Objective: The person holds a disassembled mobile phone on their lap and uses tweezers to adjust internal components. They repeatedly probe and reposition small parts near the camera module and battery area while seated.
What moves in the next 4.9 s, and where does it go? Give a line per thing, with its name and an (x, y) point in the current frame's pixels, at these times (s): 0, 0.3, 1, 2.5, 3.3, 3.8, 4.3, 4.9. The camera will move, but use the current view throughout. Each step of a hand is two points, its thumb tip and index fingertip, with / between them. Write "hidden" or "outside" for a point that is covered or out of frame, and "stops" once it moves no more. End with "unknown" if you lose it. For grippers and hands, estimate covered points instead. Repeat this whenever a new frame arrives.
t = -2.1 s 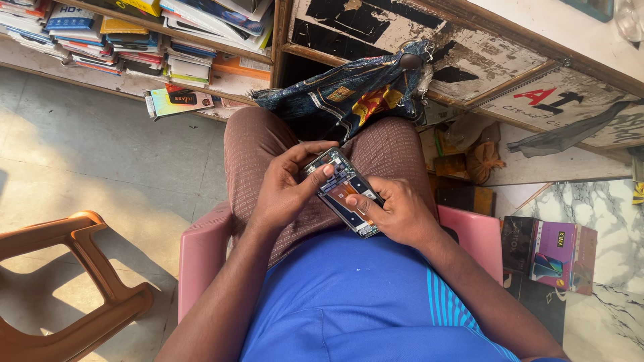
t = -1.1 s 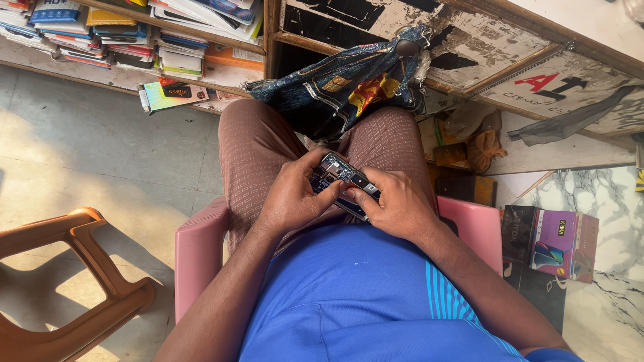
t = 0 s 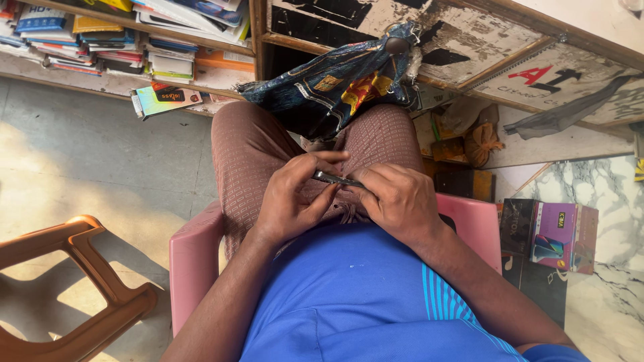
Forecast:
disassembled smartphone with orange flex cable: (340, 181) (344, 212) (354, 209) (336, 221) (334, 225) (333, 222) (326, 216) (332, 205)
left hand: (338, 187)/(335, 174) (341, 214)/(344, 203) (348, 210)/(351, 201) (305, 204)/(315, 190) (305, 209)/(313, 190) (313, 213)/(316, 193) (299, 207)/(303, 191) (298, 211)/(310, 194)
right hand: (356, 188)/(361, 179) (363, 213)/(360, 202) (367, 208)/(367, 194) (333, 223)/(340, 211) (331, 224)/(338, 215) (335, 222)/(340, 201) (326, 261)/(343, 193) (329, 248)/(351, 186)

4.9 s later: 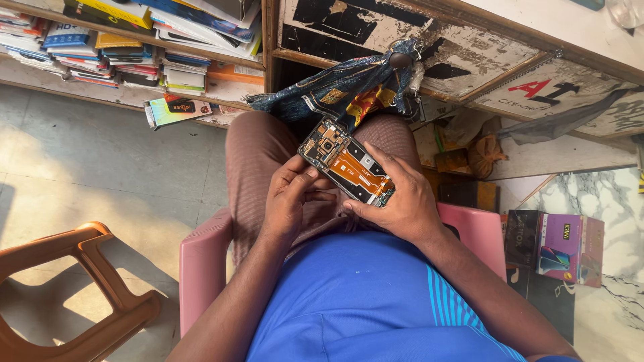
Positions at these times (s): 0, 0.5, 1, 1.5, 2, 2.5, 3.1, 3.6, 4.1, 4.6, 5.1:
disassembled smartphone with orange flex cable: (347, 164) (346, 165) (344, 166) (330, 177) (324, 180) (322, 179) (307, 179) (301, 195) (304, 187) (314, 183) (335, 197)
left hand: (312, 171)/(324, 156) (319, 166)/(331, 154) (309, 164)/(328, 160) (323, 172)/(320, 152) (327, 179)/(317, 156) (323, 176)/(314, 152) (310, 176)/(300, 158) (311, 191)/(316, 169) (313, 184)/(316, 161) (322, 179)/(326, 157) (346, 215)/(358, 179)
right hand: (346, 208)/(367, 141) (343, 208)/(359, 145) (348, 213)/(364, 146) (369, 189)/(356, 164) (362, 196)/(349, 167) (360, 200)/(346, 168) (348, 212)/(334, 176) (397, 153)/(389, 131) outside unknown

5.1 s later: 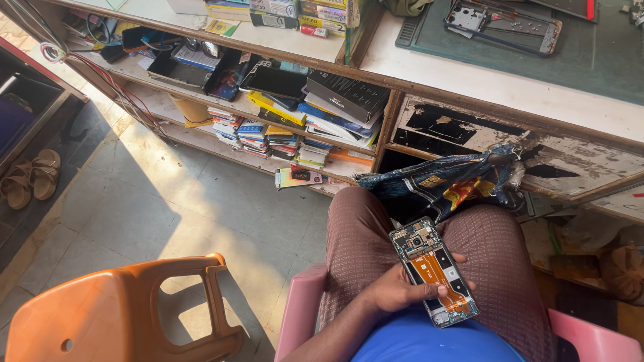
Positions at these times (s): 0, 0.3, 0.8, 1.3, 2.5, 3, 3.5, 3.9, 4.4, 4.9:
disassembled smartphone with orange flex cable: (434, 273) (431, 271) (388, 247) (383, 249) (383, 259) (385, 264) (389, 263) (394, 265) (402, 261) (410, 264)
metal tweezers: hidden hidden (588, 253) (509, 281) (512, 304) (515, 301) (518, 306) (518, 306) (536, 295) (506, 290)
left hand: (444, 292)/(460, 259) (449, 298)/(462, 271) (418, 259)/(413, 222) (415, 260)/(408, 226) (420, 274)/(416, 241) (419, 282)/(418, 252) (423, 286)/(423, 254) (426, 287)/(427, 255) (433, 285)/(440, 253) (445, 293)/(448, 257)
right hand: (612, 181)/(620, 179) (546, 222)/(549, 211) (551, 253)/(536, 219) (467, 268)/(476, 256) (467, 279)/(479, 278) (471, 291)/(481, 290) (477, 297)/(484, 294) (474, 297)/(483, 294) (495, 276)/(491, 264) (464, 278)/(464, 265)

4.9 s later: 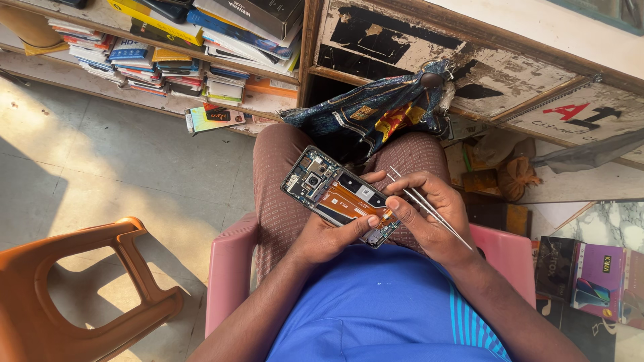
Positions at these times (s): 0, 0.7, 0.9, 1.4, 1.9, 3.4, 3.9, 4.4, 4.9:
disassembled smartphone with orange flex cable: (341, 197) (346, 203) (351, 211) (356, 214) (356, 216) (360, 215) stops
metal tweezers: (430, 209) (424, 214) (424, 210) (416, 208) (412, 217) (416, 209) (411, 214) (407, 214) (413, 211)
left hand: (375, 220)/(377, 185) (285, 167)/(326, 140) (297, 164)/(342, 155) (308, 165)/(349, 169) (309, 166)/(350, 172) (318, 164)/(359, 169) (317, 169)/(357, 173) (318, 170)/(358, 177) (319, 167)/(354, 172)
right hand: (392, 203)/(392, 190) (387, 214)/(387, 203) (395, 202)/(385, 187) (385, 202)/(382, 183) (377, 210)/(374, 201) (382, 201)/(380, 194) (377, 203)/(375, 195) (372, 202)/(371, 191) (379, 203)/(379, 193)

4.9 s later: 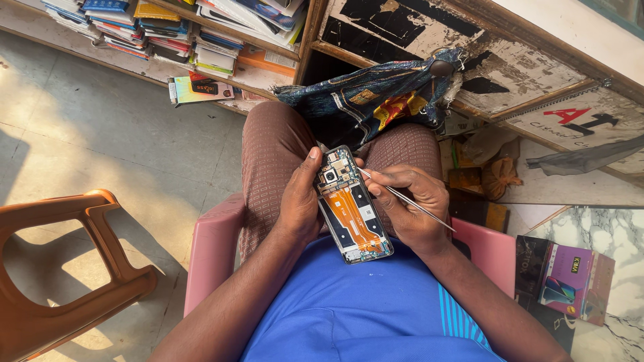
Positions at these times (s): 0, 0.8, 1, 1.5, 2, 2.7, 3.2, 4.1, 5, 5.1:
metal tweezers: (406, 200) (416, 201) (417, 201) (421, 201) (420, 195) (427, 195) (416, 200) (409, 207) (420, 208) (420, 209)
right hand: (373, 189)/(374, 180) (380, 188)/(384, 180) (382, 188)/(385, 179) (386, 189)/(389, 179) (385, 186)/(388, 176) (392, 187)/(393, 177) (379, 191)/(382, 181) (371, 191)/(374, 184) (381, 193)/(388, 188) (381, 194)/(386, 189)

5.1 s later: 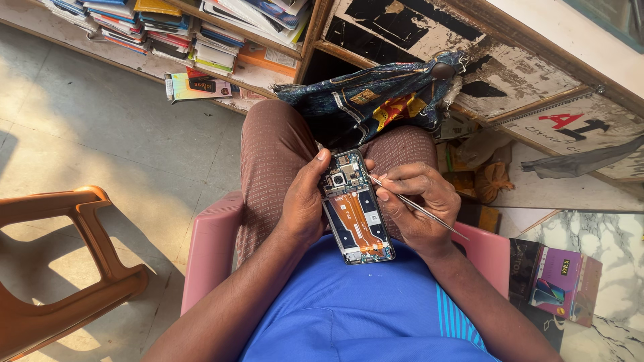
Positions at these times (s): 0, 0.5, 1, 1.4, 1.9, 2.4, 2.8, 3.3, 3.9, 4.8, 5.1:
metal tweezers: (419, 208) (411, 204) (422, 201) (422, 204) (419, 203) (422, 204) (425, 199) (424, 196) (426, 183) (444, 184) (425, 202)
left hand: (321, 151)/(357, 158) (321, 152)/(355, 161) (319, 150)/(356, 159) (321, 150)/(356, 159) (320, 151)/(355, 160) (324, 149)/(360, 161) (324, 150)/(359, 160) (326, 149)/(362, 163) (330, 152)/(363, 165) (319, 151)/(362, 160) (333, 161)/(367, 164)
right hand: (379, 193)/(385, 188) (374, 189)/(378, 182) (383, 192)/(387, 184) (381, 193)/(384, 187) (379, 195)/(383, 190) (382, 194)/(388, 189) (386, 194)/(390, 189) (385, 194)/(388, 188) (396, 188)/(395, 185) (406, 177)/(397, 164) (377, 182)/(381, 170)

